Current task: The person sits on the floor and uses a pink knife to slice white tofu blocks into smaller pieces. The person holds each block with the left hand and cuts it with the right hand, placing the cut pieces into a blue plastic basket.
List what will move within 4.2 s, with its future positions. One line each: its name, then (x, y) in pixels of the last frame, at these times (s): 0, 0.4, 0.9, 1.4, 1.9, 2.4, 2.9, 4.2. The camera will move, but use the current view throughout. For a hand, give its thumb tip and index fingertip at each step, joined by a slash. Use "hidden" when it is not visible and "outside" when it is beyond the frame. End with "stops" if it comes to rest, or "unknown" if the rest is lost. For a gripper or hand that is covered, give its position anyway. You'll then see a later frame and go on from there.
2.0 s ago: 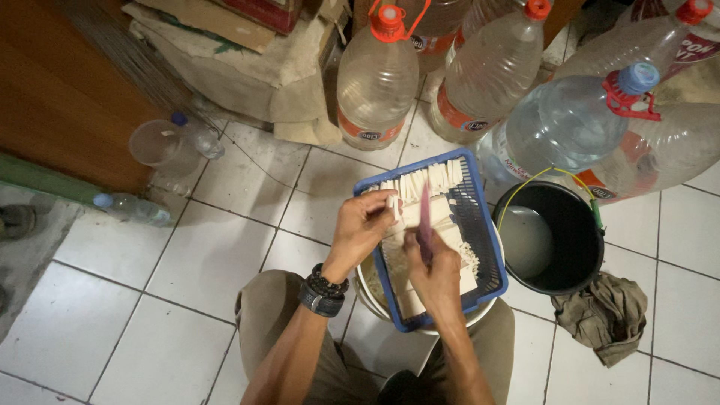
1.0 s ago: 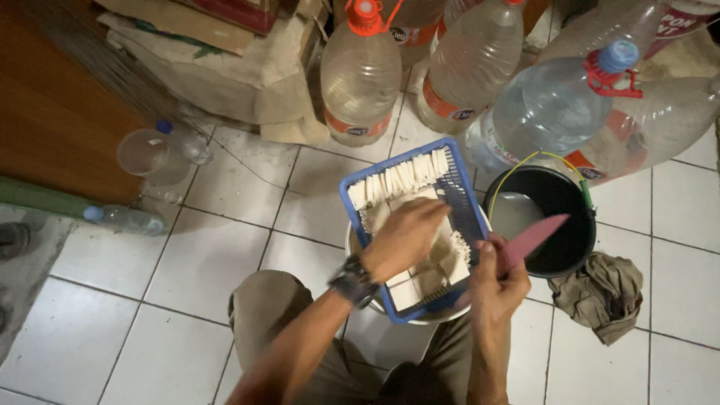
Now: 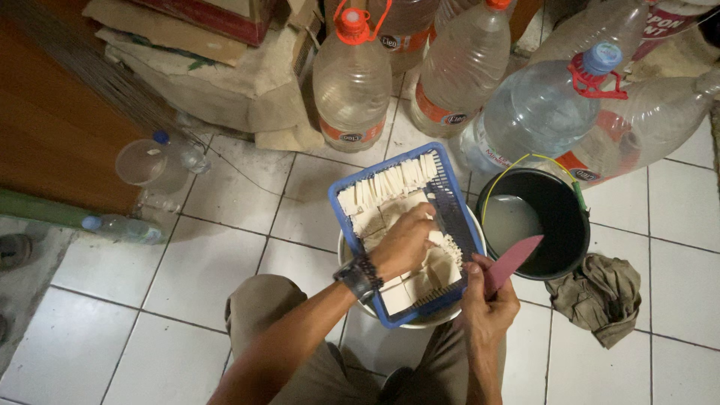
pink knife: (499, 271) (444, 258) (429, 235) (417, 252) (400, 245) (398, 255) (394, 241) (406, 184)
white tofu block: (434, 236) (391, 220) (384, 219) (382, 215) (376, 211) (373, 215) (367, 212) (352, 212)
left hand: (430, 247)/(436, 234) (394, 217)/(402, 202) (389, 215)/(392, 214) (388, 218)/(390, 201) (385, 218)/(389, 201) (385, 220)/(391, 203) (380, 211)/(377, 196) (366, 203)/(359, 200)
right hand: (475, 267)/(477, 258) (421, 261)/(426, 249) (403, 232)/(416, 228) (408, 250)/(412, 235) (401, 255)/(400, 254) (397, 257)/(379, 269) (393, 249)/(386, 251) (387, 188)/(398, 176)

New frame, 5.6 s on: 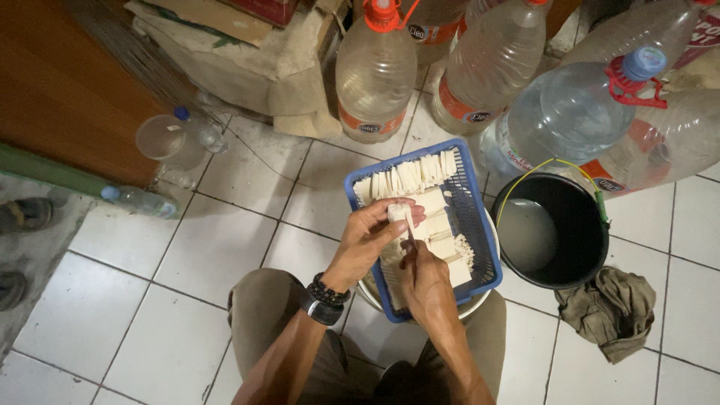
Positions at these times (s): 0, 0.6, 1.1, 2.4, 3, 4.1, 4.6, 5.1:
pink knife: (413, 247) (409, 241) (426, 239) (411, 241) (414, 242) (422, 241) (417, 248) (440, 223)
white tofu block: (398, 214) (379, 212) (381, 214) (393, 203) (404, 208) (395, 204) (399, 208) (400, 216)
left hand: (405, 224)/(414, 204) (393, 217)/(396, 198) (396, 218)/(403, 200) (398, 217)/(404, 185) (405, 221)/(416, 196) (402, 214)/(402, 192) (403, 218)/(412, 196) (408, 223)/(410, 192)
right hand: (412, 262)/(409, 249) (409, 252)/(400, 253) (416, 249)/(408, 248) (411, 250)/(402, 250) (409, 251)/(400, 254) (422, 253)/(410, 249) (413, 255)/(398, 262) (416, 223)/(422, 217)

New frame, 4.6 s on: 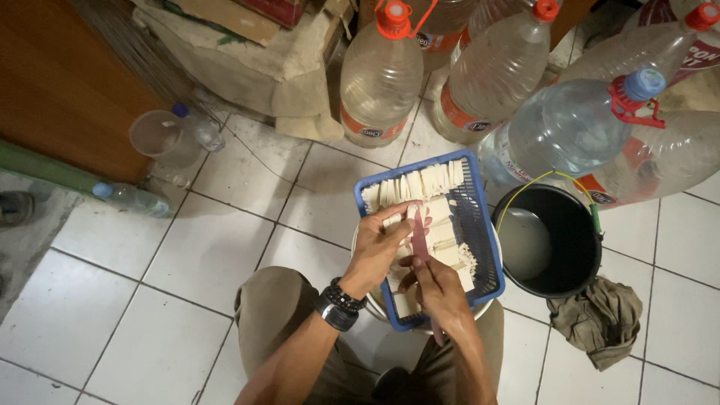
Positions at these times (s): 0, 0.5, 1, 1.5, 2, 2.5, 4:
pink knife: (422, 255) (445, 231) (469, 172) (417, 240) (417, 248) (434, 232) (402, 183)
white tofu block: (407, 215) (407, 223) (397, 213) (398, 206) (402, 210) (410, 221) (375, 200)
left hand: (411, 225)/(420, 204) (415, 230)/(417, 199) (406, 230)/(399, 198) (402, 218)/(402, 193) (403, 222)/(411, 198) (416, 227)/(413, 201) (355, 184)/(350, 170)
right hand: (418, 262)/(402, 269) (423, 230)/(427, 224) (448, 185)/(464, 175) (421, 255)/(414, 251) (414, 256)/(400, 258) (413, 234)/(418, 222) (386, 186)/(395, 179)

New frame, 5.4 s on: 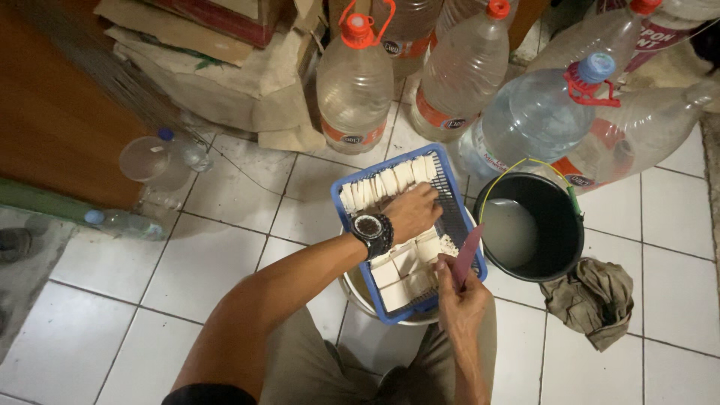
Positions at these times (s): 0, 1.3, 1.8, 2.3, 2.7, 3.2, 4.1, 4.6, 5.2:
pink knife: (462, 266) (403, 241) (398, 240) (402, 250) (403, 239) (398, 246) (389, 184) (373, 224) (376, 226)
white tofu block: hidden (380, 209) (379, 213) (379, 214) (376, 212) (372, 210) (339, 194) (352, 192) (359, 197)
left hand: (426, 220)/(427, 210) (384, 209)/(394, 194) (386, 210)/(396, 197) (391, 216)/(397, 201) (386, 210)/(386, 192) (383, 210)/(388, 194) (351, 188)/(345, 184) (354, 194)/(365, 180) (362, 198)/(374, 187)
right hand: (443, 264)/(444, 258) (403, 253)/(400, 245) (399, 252)/(398, 246) (398, 253)/(383, 261) (401, 247)/(393, 249) (395, 251)/(381, 255) (374, 190)/(385, 175) (374, 234)/(371, 235) (373, 235)/(369, 235)

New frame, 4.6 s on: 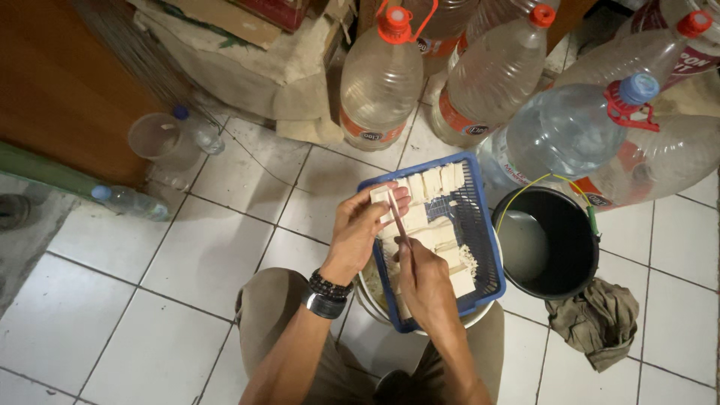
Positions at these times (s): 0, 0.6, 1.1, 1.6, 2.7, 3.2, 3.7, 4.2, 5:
pink knife: (404, 235) (404, 236) (406, 236) (421, 234) (402, 235) (401, 234) (410, 233) (412, 239) (432, 225)
right hand: (405, 246)/(399, 246) (400, 245)/(394, 244) (407, 246)/(399, 246) (413, 247)/(403, 243) (403, 238)/(393, 240) (400, 242)/(394, 242) (409, 243)/(397, 247) (409, 246)/(397, 246) (414, 232)/(420, 214)

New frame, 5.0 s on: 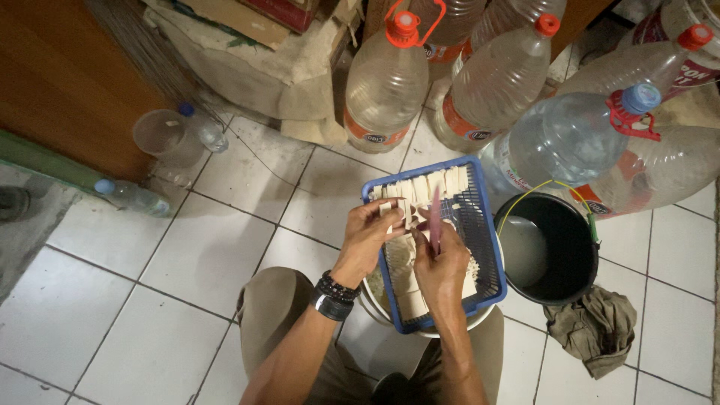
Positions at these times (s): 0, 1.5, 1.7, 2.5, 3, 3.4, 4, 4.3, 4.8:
pink knife: (435, 227) (441, 207) (401, 198) (401, 232) (431, 218) (464, 246) (512, 285) (516, 295) (512, 295)
white tofu block: (390, 210) (369, 203) (362, 201) (390, 201) (402, 207) (426, 205) hidden hidden hidden
left hand: (399, 212)/(401, 202) (374, 203)/(371, 183) (371, 199)/(364, 184) (393, 210)/(394, 189) (402, 214)/(403, 197) (382, 195)/(378, 178) (451, 252)/(464, 235) (453, 245)/(459, 235) (451, 234)/(469, 223)
right hand: (417, 234)/(423, 216) (411, 202)/(417, 196) (394, 202)/(405, 189) (399, 241)/(388, 243) (404, 227)/(420, 212) (414, 199)/(428, 184) (491, 278)/(493, 270) (495, 286)/(493, 280) (492, 288)/(490, 283)

